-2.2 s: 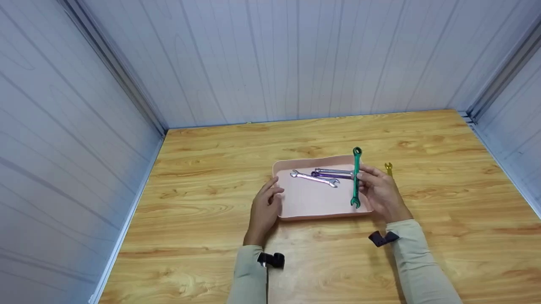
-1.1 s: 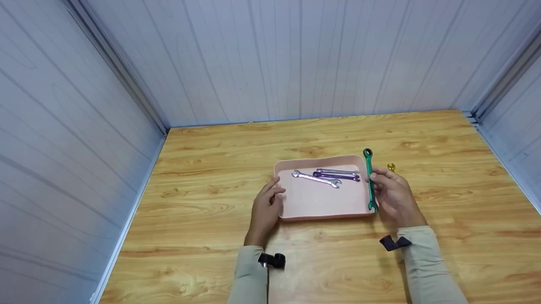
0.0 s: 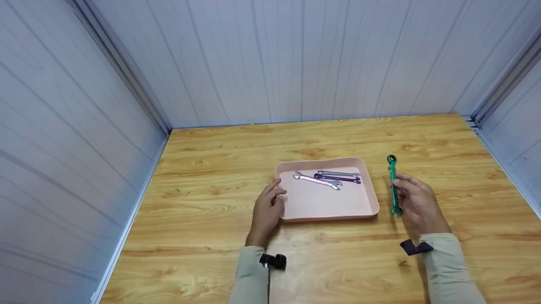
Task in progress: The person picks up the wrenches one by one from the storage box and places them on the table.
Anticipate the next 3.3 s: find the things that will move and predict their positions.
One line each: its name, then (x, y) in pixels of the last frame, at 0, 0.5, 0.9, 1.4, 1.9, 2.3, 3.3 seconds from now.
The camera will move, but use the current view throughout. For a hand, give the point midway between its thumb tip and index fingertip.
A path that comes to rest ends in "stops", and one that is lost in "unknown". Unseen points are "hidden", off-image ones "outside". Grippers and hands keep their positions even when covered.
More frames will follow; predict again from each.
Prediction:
green ratchet wrench: (394, 186) (399, 188) (403, 190) (411, 190) stops
right hand: (390, 175) (396, 177) (400, 179) (407, 179) (409, 182) (411, 180) (406, 182)

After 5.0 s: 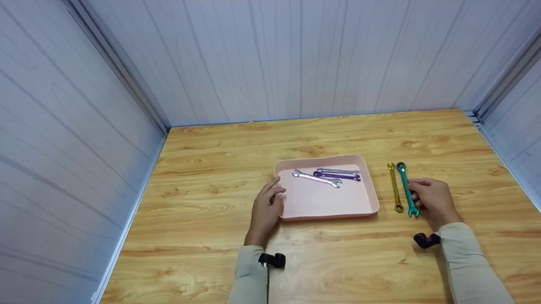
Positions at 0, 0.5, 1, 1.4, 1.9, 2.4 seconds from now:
right hand: (406, 181) (407, 180) (408, 181) (410, 179) (405, 175) (395, 175)

